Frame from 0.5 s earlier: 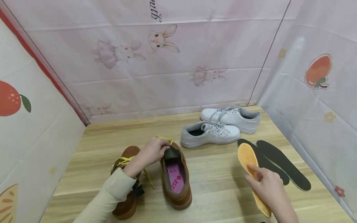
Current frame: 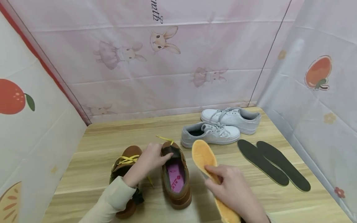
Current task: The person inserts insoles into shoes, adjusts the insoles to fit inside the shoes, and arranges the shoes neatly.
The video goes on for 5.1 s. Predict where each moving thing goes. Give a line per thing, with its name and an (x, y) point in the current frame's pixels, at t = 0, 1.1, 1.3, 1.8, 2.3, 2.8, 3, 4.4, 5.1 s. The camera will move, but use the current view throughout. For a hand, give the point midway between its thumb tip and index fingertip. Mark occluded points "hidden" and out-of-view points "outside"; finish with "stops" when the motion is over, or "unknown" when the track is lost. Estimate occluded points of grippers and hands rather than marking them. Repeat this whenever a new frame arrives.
orange insole: (213, 174) (177, 182) (177, 180) (174, 181) (173, 177) (172, 181) (172, 181) (174, 169) (173, 169)
right hand: (204, 172) (175, 187) (173, 183) (168, 174) (168, 180) (168, 175) (168, 173) (173, 183) (176, 186)

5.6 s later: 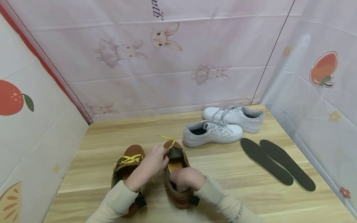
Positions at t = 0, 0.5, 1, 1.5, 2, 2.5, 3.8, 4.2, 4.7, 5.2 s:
orange insole: (175, 168) (176, 168) (176, 168) (176, 168) (176, 168) (176, 168) (179, 177) (177, 176) (171, 177) (159, 174)
brown leather shoe with yellow laces: (177, 173) (178, 173) (178, 173) (178, 174) (179, 173) (178, 173) (179, 175) (178, 174) (171, 175) (159, 174)
left hand: (163, 159) (163, 159) (163, 158) (163, 158) (163, 159) (164, 159) (165, 161) (164, 161) (156, 162) (146, 157)
right hand: (177, 186) (175, 184) (170, 174) (171, 175) (175, 185) (176, 186) (185, 167) (185, 168) (179, 169) (168, 168)

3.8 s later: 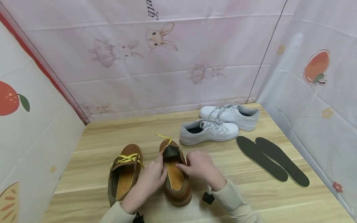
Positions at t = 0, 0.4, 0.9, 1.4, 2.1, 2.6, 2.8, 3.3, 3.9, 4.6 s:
orange insole: (175, 175) (173, 175) (167, 176) (154, 174) (152, 176) (151, 176) (151, 175) (152, 175) (156, 173) (156, 173)
brown leather shoe with yellow laces: (175, 173) (174, 173) (168, 173) (156, 173) stops
left hand: (161, 160) (161, 159) (152, 161) (143, 156) (143, 162) (142, 164) (143, 163) (144, 162) (145, 139) (174, 122)
right hand: (181, 166) (182, 167) (176, 167) (165, 166) (161, 172) (160, 172) (160, 172) (161, 174) (178, 156) (202, 138)

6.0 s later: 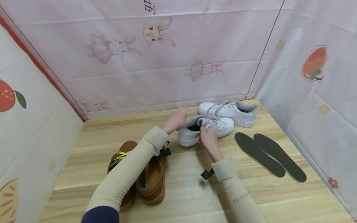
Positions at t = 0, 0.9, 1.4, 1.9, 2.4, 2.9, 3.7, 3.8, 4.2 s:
white sneaker: (206, 129) (195, 141) (187, 155) (184, 162) stops
left hand: (181, 122) (182, 152) (180, 167) (178, 174) (178, 171) (180, 163) (182, 159) stops
right hand: (198, 133) (203, 148) (198, 159) (194, 166) (194, 168) (189, 160) (184, 150) (183, 151) (189, 151)

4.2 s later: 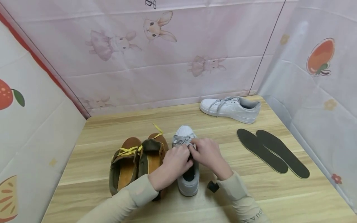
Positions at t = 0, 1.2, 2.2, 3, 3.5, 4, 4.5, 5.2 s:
left hand: (186, 156) (178, 154) (184, 151) stops
right hand: (191, 148) (188, 143) (190, 141) (201, 140) (248, 142) (255, 150) stops

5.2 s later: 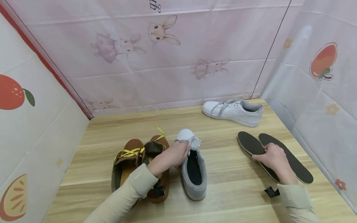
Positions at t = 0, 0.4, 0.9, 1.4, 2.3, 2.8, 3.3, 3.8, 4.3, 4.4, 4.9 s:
black insole: (261, 154) (257, 152) (245, 152) (227, 161) (220, 185) (217, 194) (211, 192) (207, 190) (205, 188) stops
right hand: (256, 152) (252, 149) (240, 147) (220, 157) (208, 180) (208, 190) (205, 188) (201, 185) (199, 183) (198, 183) (193, 184)

